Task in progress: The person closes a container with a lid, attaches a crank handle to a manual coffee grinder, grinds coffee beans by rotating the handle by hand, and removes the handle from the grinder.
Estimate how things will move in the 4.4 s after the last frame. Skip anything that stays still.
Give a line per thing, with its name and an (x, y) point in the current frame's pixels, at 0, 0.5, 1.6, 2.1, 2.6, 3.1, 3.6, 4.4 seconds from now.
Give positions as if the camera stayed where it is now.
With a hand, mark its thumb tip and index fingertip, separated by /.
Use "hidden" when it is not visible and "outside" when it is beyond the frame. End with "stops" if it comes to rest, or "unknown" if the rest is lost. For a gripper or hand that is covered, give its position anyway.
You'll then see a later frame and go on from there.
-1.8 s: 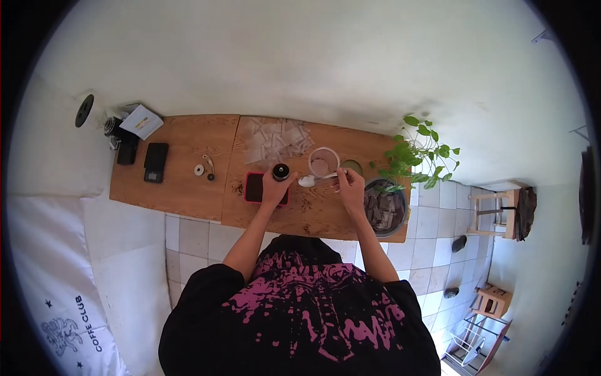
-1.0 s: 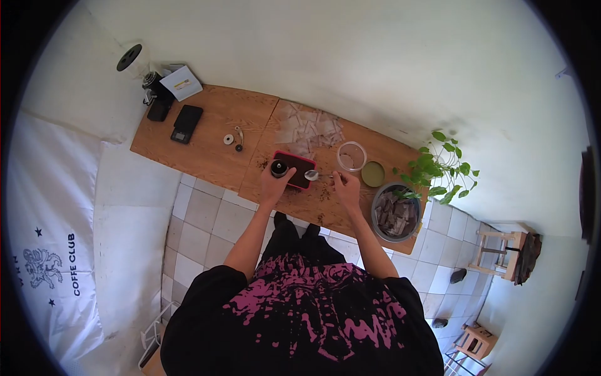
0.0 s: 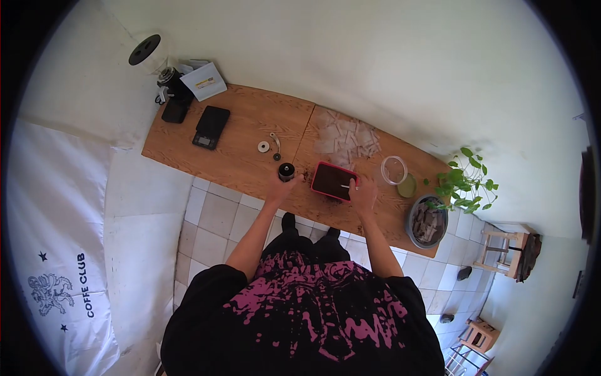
manual coffee grinder body: (286, 172) (267, 165) (256, 161) stops
left hand: (300, 175)/(291, 172) (276, 167)/(269, 162) (266, 162)/(253, 148) (276, 159)/(261, 141) (314, 167)/(299, 141) (355, 181)/(345, 148) (376, 188)/(372, 152) (389, 187)/(388, 151)
right hand: (353, 179)/(358, 175) (305, 169)/(309, 158) (283, 162)/(285, 148) (296, 163)/(300, 146) (332, 168)/(339, 154) (375, 180)/(382, 169) (401, 186)/(405, 174) (401, 188)/(402, 182)

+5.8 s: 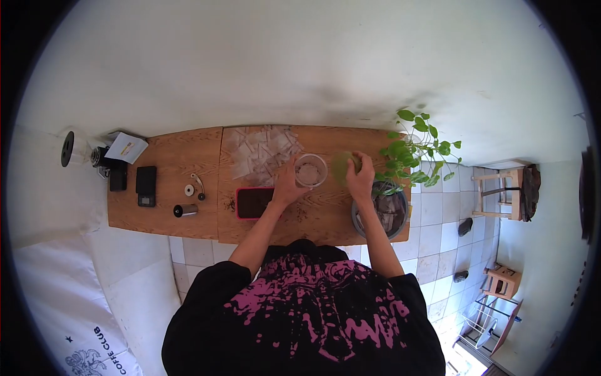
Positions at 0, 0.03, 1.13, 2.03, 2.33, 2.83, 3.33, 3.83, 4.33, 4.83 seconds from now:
green round lid: (344, 165) (344, 165) (317, 170) (324, 168) (326, 161) (324, 161) (325, 163) stops
left hand: (311, 188)/(295, 153) (312, 188)/(296, 153) (317, 190)/(306, 157) (325, 191)/(317, 154) (326, 185)/(316, 153) (324, 182)/(311, 149) (328, 186)/(316, 151) (330, 187)/(321, 152) stops
right hand: (349, 160)/(354, 155) (351, 159)/(356, 153) (308, 184)/(326, 153) (321, 190)/(325, 148) (314, 174)/(337, 147) (327, 167)/(342, 147) (321, 170)/(344, 151) (322, 181)/(329, 146) (327, 181)/(332, 144) (327, 188)/(328, 149)

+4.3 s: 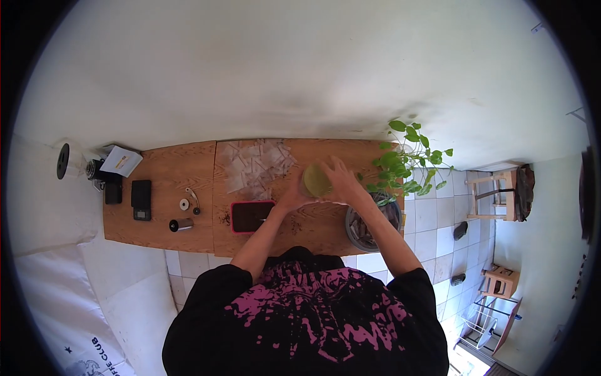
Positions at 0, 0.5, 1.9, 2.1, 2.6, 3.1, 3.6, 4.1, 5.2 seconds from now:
clear plastic container: (315, 186) (313, 188) (326, 178) stops
green round lid: (318, 180) (319, 181) (330, 173) stops
left hand: (321, 199)/(310, 167) (325, 199)/(314, 168) (310, 194)/(298, 171) (303, 190)/(291, 170) (285, 200)/(274, 182) (256, 217)/(244, 200) (220, 229)/(205, 213) (197, 234)/(182, 220) (183, 232)/(163, 225)
right hand: (320, 194)/(324, 158) (321, 201)/(320, 162) (322, 187)/(336, 160) (318, 185)/(328, 163) (303, 200)/(311, 179) (274, 215)/(279, 197) (233, 227)/(235, 209) (208, 230)/(206, 213) (194, 223)/(187, 208)

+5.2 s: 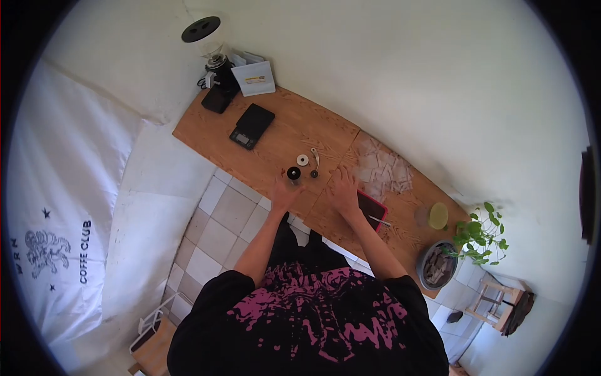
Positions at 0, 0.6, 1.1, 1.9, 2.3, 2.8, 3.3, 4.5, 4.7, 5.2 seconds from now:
manual coffee grinder body: (294, 175) (295, 175) (288, 159) (291, 152) (291, 152) (292, 155) (294, 152) (296, 153) (296, 150) (296, 147)
round silver grinder cap: (302, 160) (302, 160) (302, 160) (301, 159) (301, 162) (307, 154) (297, 147) (297, 150) (298, 147) (298, 144)
left hand: (305, 185)/(282, 166) (301, 178)/(297, 170) (293, 162)/(291, 152) (293, 153)/(295, 142) (293, 154)/(295, 144) (294, 157)/(296, 147) (299, 154)/(305, 141) (298, 153)/(301, 141) (299, 151)/(303, 139) (301, 148)/(302, 135)
right hand: (328, 186)/(332, 169) (318, 175)/(323, 160) (310, 166)/(318, 152) (302, 163)/(305, 150) (303, 164)/(303, 152) (303, 158)/(309, 143) (292, 151)/(298, 135) (319, 160)/(326, 157) (314, 164)/(323, 160) (314, 168)/(322, 165)

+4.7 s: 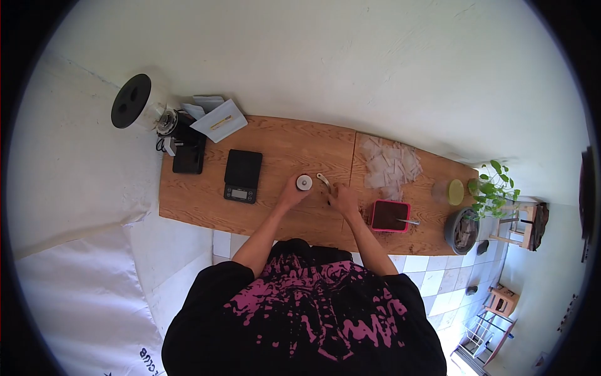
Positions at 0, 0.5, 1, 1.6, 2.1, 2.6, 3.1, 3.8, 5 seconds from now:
manual coffee grinder body: (303, 185) (303, 183) (304, 183) (308, 182) (310, 183) (308, 186) (300, 182) (302, 179) (304, 168)
round silver grinder cap: (304, 182) (304, 180) (304, 181) (308, 179) (311, 181) (310, 183) (301, 180) (303, 177) (305, 163)
metal crank handle with black knob: (327, 184) (327, 184) (335, 183) (331, 178) (330, 177) (330, 178) (323, 176) (324, 176) (326, 160)
left hand: (311, 190)/(308, 174) (313, 189)/(306, 172) (314, 187)/(311, 177) (320, 185)/(314, 178) (324, 187)/(321, 177) (322, 191)/(320, 182) (313, 189)/(312, 180) (314, 184)/(312, 178) (322, 173)/(317, 159)
right hand: (329, 195)/(335, 185) (328, 195)/(333, 187) (336, 191)/(339, 191) (337, 185)/(334, 188) (340, 183)/(338, 190) (336, 184)/(333, 185) (327, 182)/(328, 183) (328, 181)/(328, 182) (331, 162)/(331, 166)

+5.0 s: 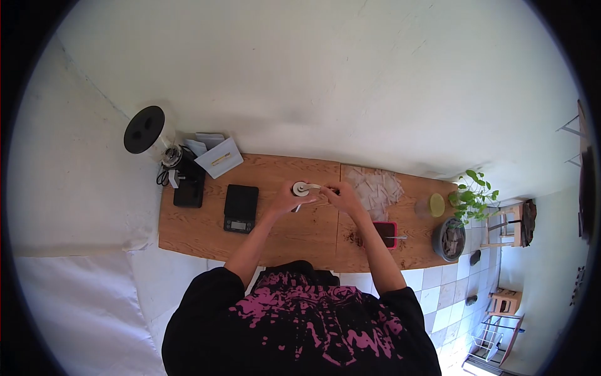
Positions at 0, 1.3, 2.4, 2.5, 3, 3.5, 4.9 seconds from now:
manual coffee grinder body: (300, 194) (295, 193) (299, 193) (300, 192) (303, 182) hidden (324, 197)
round silver grinder cap: (300, 189) (295, 190) (300, 188) (301, 185) (304, 179) hidden (325, 194)
metal crank handle with black knob: (317, 187) (310, 191) (320, 186) (320, 185) (310, 189) (287, 173) (338, 173)
left hand: (316, 196)/(310, 185) (309, 200)/(305, 193) (315, 194)/(310, 190) (314, 191)/(310, 188) (314, 184)/(308, 179) (333, 190)/(327, 185) (339, 204)/(329, 200)
right hand: (322, 187)/(322, 191) (316, 192)/(319, 198) (330, 187)/(340, 188) (330, 185)/(342, 190) (297, 201)/(303, 204) (275, 166)/(286, 170) (352, 151)/(359, 157)

